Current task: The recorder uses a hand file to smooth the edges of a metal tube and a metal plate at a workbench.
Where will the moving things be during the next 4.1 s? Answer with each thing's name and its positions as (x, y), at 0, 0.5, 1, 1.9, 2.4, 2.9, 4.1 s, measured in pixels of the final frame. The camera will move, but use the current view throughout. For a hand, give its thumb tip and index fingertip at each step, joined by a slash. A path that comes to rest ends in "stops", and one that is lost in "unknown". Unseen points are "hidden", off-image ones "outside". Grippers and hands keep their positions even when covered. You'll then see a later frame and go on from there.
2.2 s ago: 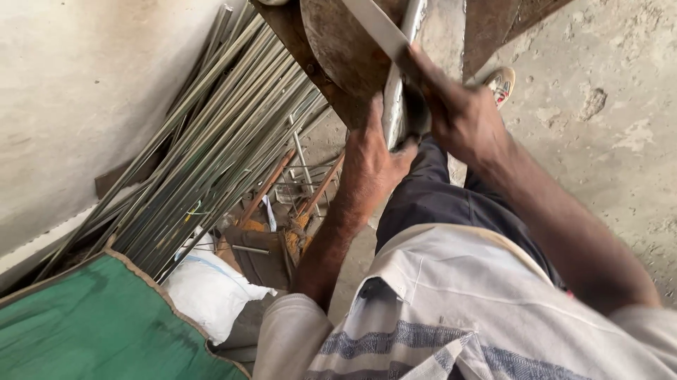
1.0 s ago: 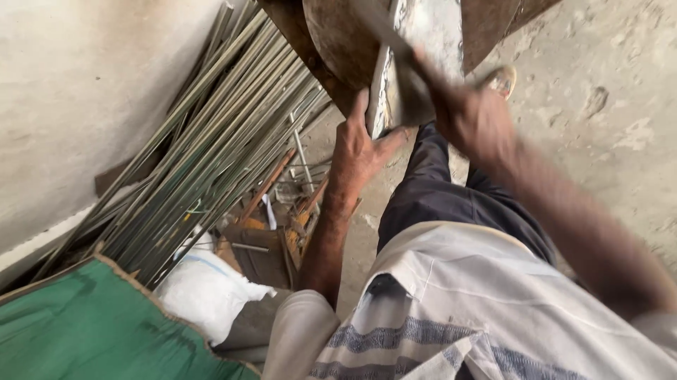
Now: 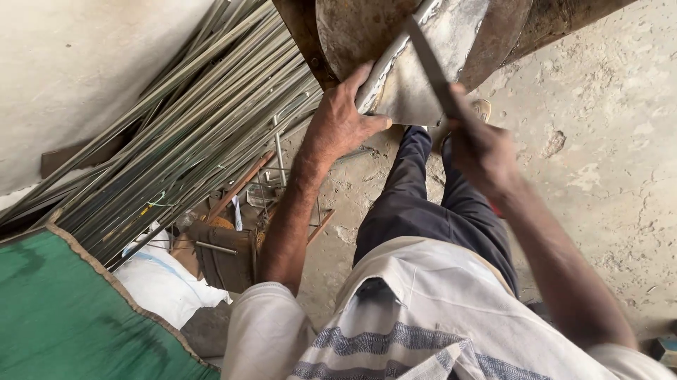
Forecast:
flat hand file with red handle: (453, 108) (418, 56) (425, 7) (420, 95) (412, 109) (404, 77) (406, 44)
metal tube with welded plate: (427, 17) (429, 12) (407, 33) (424, 11) (417, 9) (417, 16) (414, 6)
left hand: (390, 122)/(369, 65) (394, 126)/(369, 72) (391, 128)/(362, 71) (392, 123)/(365, 73) (398, 125)/(364, 77) stops
right hand: (459, 128)/(454, 92) (434, 91)/(430, 51) (434, 70)/(431, 27) (428, 120)/(423, 81) (428, 140)/(422, 103) (420, 112)/(412, 77) (422, 78)/(416, 47)

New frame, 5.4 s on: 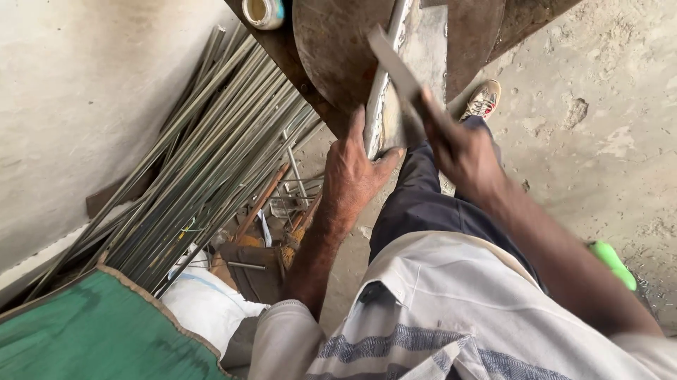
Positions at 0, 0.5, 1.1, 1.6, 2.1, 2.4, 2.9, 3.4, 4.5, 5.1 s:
flat hand file with red handle: (421, 100) (422, 87) (420, 45) (435, 85) (413, 8) (426, 61) (415, 0) (432, 75) (424, 63) (416, 29)
metal tube with welded plate: (403, 26) (405, 23) (397, 46) (404, 45) (393, 39) (392, 45) (396, 41) (394, 55) (394, 51) (395, 47)
left hand: (403, 147)/(362, 103) (407, 151)/(368, 107) (404, 152)/(366, 110) (403, 153)/(366, 110) (399, 155)/(366, 115) (397, 154)/(365, 115) (400, 160)/(368, 120) (400, 159)/(365, 116) (403, 161)/(366, 119) (405, 160)/(366, 117)
right hand: (433, 122)/(427, 87) (435, 122)/(430, 83) (438, 84)/(431, 46) (448, 103)/(439, 69) (440, 51)/(431, 20) (446, 92)/(439, 54) (446, 48)/(434, 16) (447, 104)/(440, 68) (441, 97)/(433, 58) (440, 63)/(428, 23)

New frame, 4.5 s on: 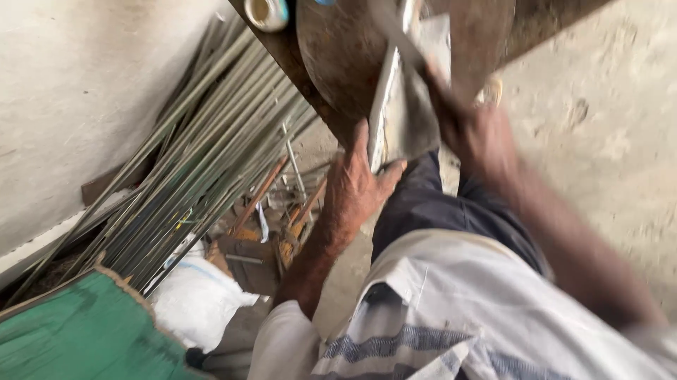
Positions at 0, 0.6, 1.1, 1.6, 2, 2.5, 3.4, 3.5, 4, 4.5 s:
flat hand file with red handle: (425, 72) (418, 40) (407, 39) (429, 100) (470, 63) (568, 177) (587, 186) (588, 188) (572, 161) (568, 153)
metal tube with welded plate: (396, 58) (397, 54) (394, 57) (398, 69) (396, 52) (415, 50) (416, 78) (412, 82) (411, 87) (371, 88)
left hand: (401, 168)/(365, 125) (403, 168)/(365, 122) (405, 167)/(364, 124) (408, 167)/(367, 122) (407, 163)/(367, 123) (403, 166)/(372, 124) (373, 152)/(349, 127) (373, 152)/(350, 131) (409, 97)/(387, 88) (421, 15)/outside
right hand: (441, 106)/(434, 67) (440, 72)/(431, 32) (434, 73)/(422, 39) (446, 127)/(439, 91) (471, 63)/(481, 22) (547, 168)/(574, 130) (572, 176)/(588, 140) (572, 177)/(591, 140) (565, 162)/(582, 129) (563, 160)/(584, 132)

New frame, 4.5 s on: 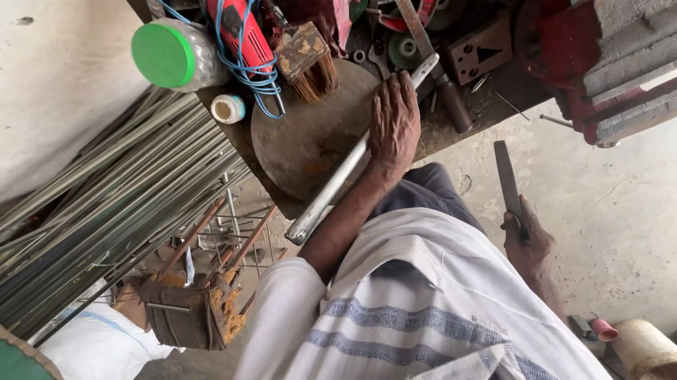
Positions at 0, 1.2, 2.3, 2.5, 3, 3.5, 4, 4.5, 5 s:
flat hand file with red handle: (515, 213) (594, 77) outside (598, 22) stops
metal tube with welded plate: (363, 148) (410, 108) (454, 107) (456, 100) (447, 93) stops
left hand: (408, 96)/(399, 70) (400, 132)/(385, 121) (404, 182)/(381, 170) (406, 178)/(382, 165) (386, 168)/(349, 138) (388, 166)/(345, 141) (390, 165)/(351, 141) stops
right hand: (507, 217)/(521, 197) (574, 92)/(585, 43) outside (500, 94)/(486, 74) (427, 161)/(404, 143) (441, 135)/(422, 122) (441, 134)/(439, 100) (421, 164)/(396, 159) (437, 135)/(419, 121)

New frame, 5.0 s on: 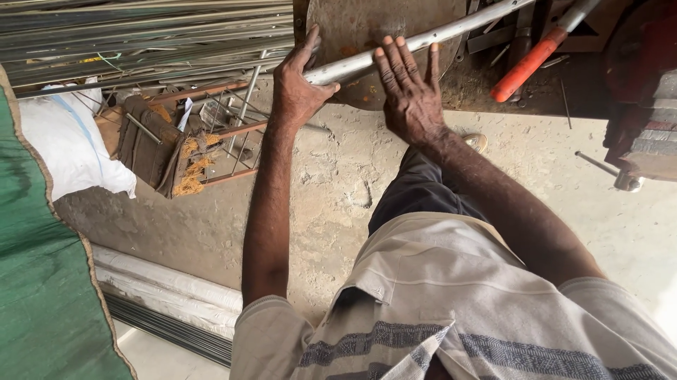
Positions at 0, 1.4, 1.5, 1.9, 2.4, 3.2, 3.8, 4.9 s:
flat hand file with red handle: (563, 27) (551, 38) (556, 34) (556, 43) stops
metal tube with welded plate: (421, 42) (408, 46) (408, 45) (417, 41) (412, 43) (398, 33) (394, 37) (399, 39)
left hand: (339, 87)/(313, 26) (340, 86)/(330, 48) (340, 86)/(330, 48) (335, 84)/(326, 48) (331, 90)/(321, 53) (319, 80)/(312, 45) (322, 85)/(311, 45) (326, 86)/(298, 39)
right hand: (395, 85)/(380, 49) (530, 68)/(569, 15) (534, 59)/(559, 28) (451, 87)/(446, 78) (395, 94)/(389, 46) (318, 120)/(306, 77) (362, 102)/(351, 64) (320, 117)/(304, 80)

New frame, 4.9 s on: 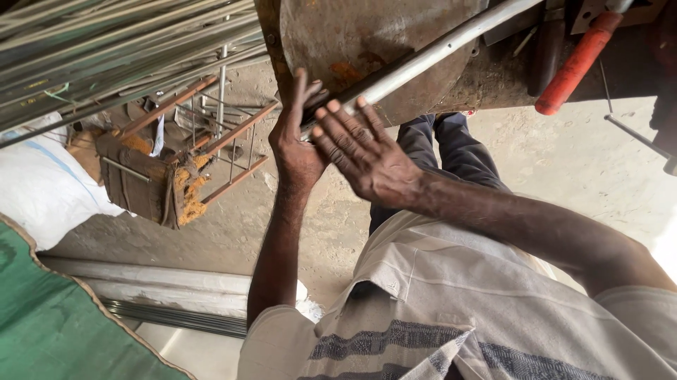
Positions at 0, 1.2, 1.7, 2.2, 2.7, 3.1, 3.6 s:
metal tube with welded plate: (428, 57) (433, 60) (432, 62) (431, 73) (433, 107) (458, 115) (485, 234)
left hand: (344, 120)/(304, 80) (353, 124)/(284, 73) (346, 127)/(287, 79) (346, 131)/(292, 92) (360, 152)/(331, 111) (375, 170)/(353, 129) (443, 252)/(375, 240)
right hand: (342, 155)/(319, 125) (345, 127)/(325, 114) (399, 86)/(392, 77) (485, 50)/(482, 42) (623, 127)/(612, 114) outside (662, 243)/outside

